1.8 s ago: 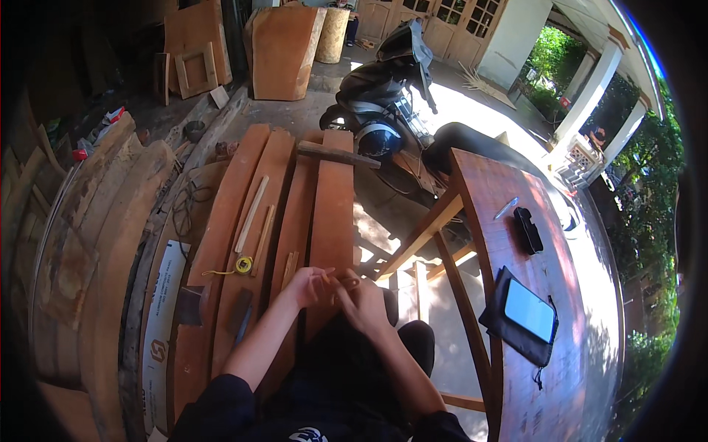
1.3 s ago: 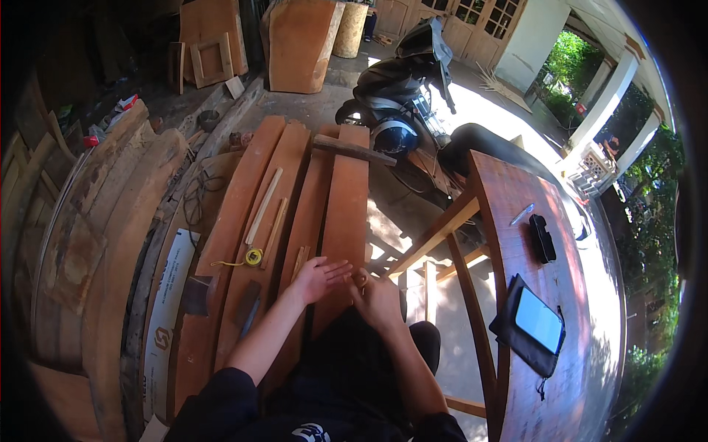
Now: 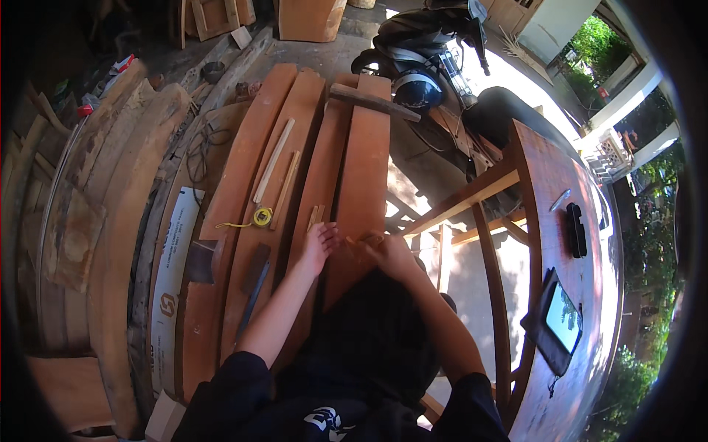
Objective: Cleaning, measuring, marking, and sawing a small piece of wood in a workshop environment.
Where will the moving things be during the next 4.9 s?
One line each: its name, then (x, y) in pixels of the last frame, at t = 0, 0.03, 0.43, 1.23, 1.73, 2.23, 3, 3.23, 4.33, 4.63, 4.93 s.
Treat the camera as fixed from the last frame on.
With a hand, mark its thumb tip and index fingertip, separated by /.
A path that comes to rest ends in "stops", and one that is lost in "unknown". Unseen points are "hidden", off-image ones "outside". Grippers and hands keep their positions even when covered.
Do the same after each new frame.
small paintbrush with orange handle: (354, 246) (351, 248) (388, 206) (381, 110) (384, 115) (398, 116) (386, 128) (392, 135) (381, 118) (386, 129) (386, 128)
left hand: (329, 222)/(342, 226) (324, 222)/(337, 225) (336, 224)/(329, 217) (374, 217)/(353, 193) stops
right hand: (370, 239)/(370, 235) (367, 242)/(368, 238) (385, 198)/(389, 195) (377, 99)/(385, 102) (384, 107)/(391, 110) (392, 118)/(401, 121) (382, 128)/(385, 134) (392, 131)/(396, 136) (380, 117)/(385, 117) (381, 122)/(389, 123) (384, 123)/(392, 128)

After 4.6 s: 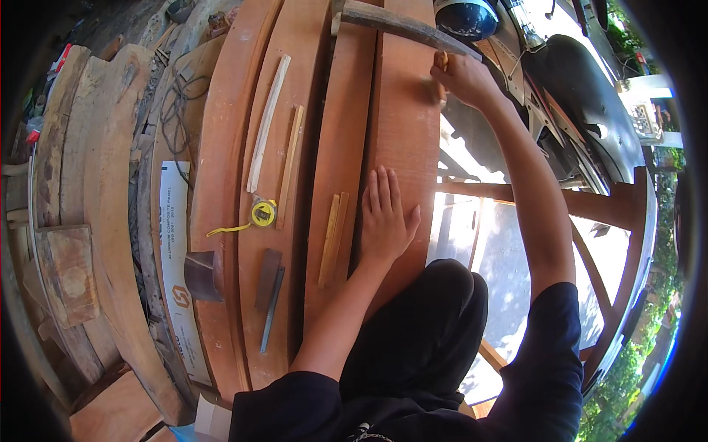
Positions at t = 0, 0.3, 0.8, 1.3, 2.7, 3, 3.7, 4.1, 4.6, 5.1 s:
small paintbrush with orange handle: (439, 77) (438, 75) (417, 59) (418, 58) (404, 61) (394, 63) (403, 71) (394, 68) (416, 66) (433, 58)
right hand: (432, 66)/(442, 66) (437, 69)/(446, 75) (423, 55)/(425, 56) (424, 45)/(434, 48) (409, 61)/(419, 60) (414, 62)/(426, 65) (409, 65)/(421, 67) (411, 63)/(422, 63) (421, 64)/(430, 63) (432, 65)/(439, 61)

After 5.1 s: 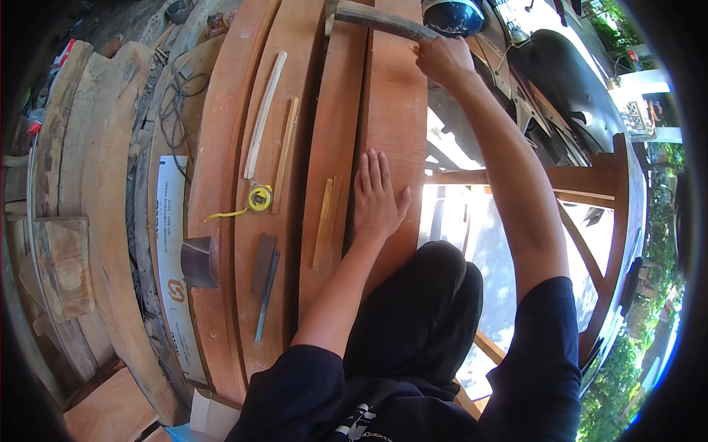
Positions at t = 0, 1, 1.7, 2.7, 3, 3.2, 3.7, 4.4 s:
small paintbrush with orange handle: (419, 51) (387, 61) (384, 69) (458, 107) (426, 88) (439, 88) (428, 78) (384, 74)
right hand: (418, 57)/(425, 54) (392, 55)/(399, 55) (398, 90)/(398, 81) (438, 122)/(432, 106) (424, 118)/(418, 104) (430, 112)/(426, 95) (433, 99)/(426, 89) (406, 96)/(401, 86)

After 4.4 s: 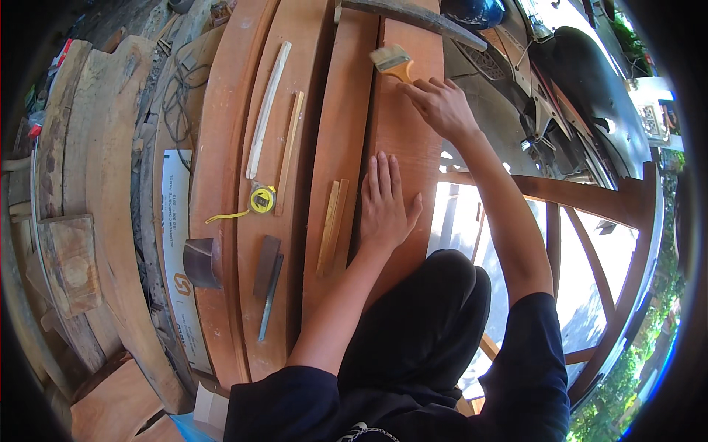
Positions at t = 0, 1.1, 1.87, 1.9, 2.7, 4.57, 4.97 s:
small paintbrush with orange handle: (397, 67) (420, 53) (458, 168) (456, 171) (242, 269) (246, 257) (246, 257)
thin tan wooden strip: (289, 152) (289, 152) (289, 152) (289, 152) (289, 152) (415, 189) (387, 194)
left hand: (418, 194)/(389, 157) (418, 195)/(390, 158) (420, 184)/(390, 151) (415, 184)/(385, 151) (253, 273)/(234, 266) (379, 200)/(388, 186) (305, 254)/(302, 242)
right hand: (421, 92)/(416, 81) (423, 58)/(424, 52) (478, 178)/(473, 166) (472, 192)/(470, 175) (322, 335)/(310, 316) (467, 185)/(467, 174) (448, 213)/(454, 196)

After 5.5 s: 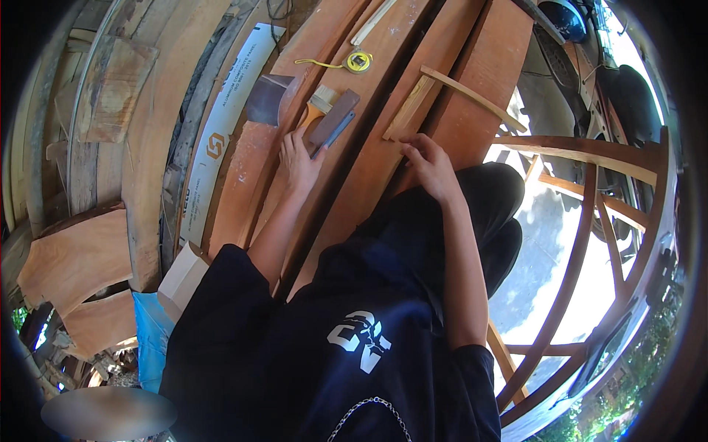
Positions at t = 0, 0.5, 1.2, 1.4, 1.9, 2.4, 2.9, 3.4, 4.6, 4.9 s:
yellow tape measure: (357, 62) (357, 62) (374, 56) (434, 95) (516, 135) (550, 165) (558, 174) (516, 140) (515, 183) (507, 189)
thin tan wooden strip: (473, 96) (473, 96) (473, 96) (473, 96) (473, 96) (473, 96) (473, 96) (473, 96) (437, 58) (419, 68)
left hand: (326, 146)/(306, 127) (356, 95)/(341, 79) (394, 66)/(373, 47) (437, 94)/(426, 81) (420, 77)/(419, 82) (415, 62)/(409, 69) (399, 62)/(404, 75) (472, 106)/(480, 116) (442, 64)/(443, 63) (456, 67)/(464, 53)
right hand: (411, 144)/(406, 140) (413, 147)/(412, 144) (409, 135)/(410, 128) (442, 112)/(436, 103) (523, 136)/(518, 132) (558, 162)/(557, 164) (548, 167)/(557, 171) (534, 147)/(530, 142) (527, 181)/(509, 169) (522, 184)/(498, 172)

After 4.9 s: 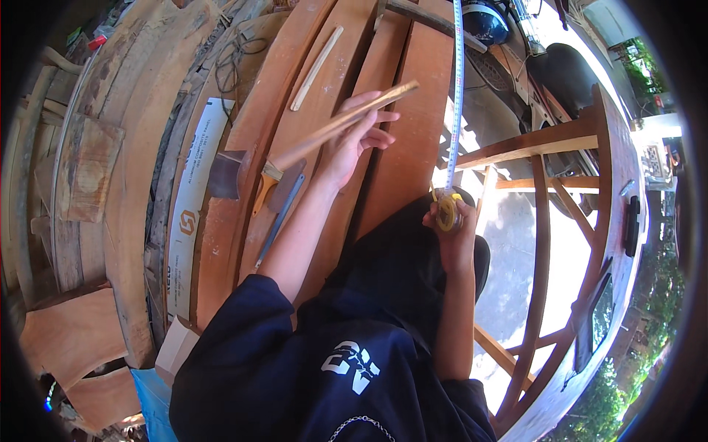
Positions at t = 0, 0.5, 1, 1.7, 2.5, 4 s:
yellow tape measure: (447, 210) (438, 225) (423, 234) (411, 234) (406, 239) (408, 174)
thin tan wooden strip: (343, 125) (373, 105) (351, 74) (355, 100) (355, 98) (295, 109)
left hand: (375, 115)/(381, 99) (372, 94)/(376, 79) (350, 65)/(357, 52) (340, 62)/(353, 48) (331, 62)/(342, 41) (284, 98)/(295, 99)
right hand: (461, 200)/(438, 197) (448, 218)/(428, 212) (430, 230)/(411, 221) (415, 232)/(400, 225) (408, 240)/(398, 229) (411, 170)/(412, 168)

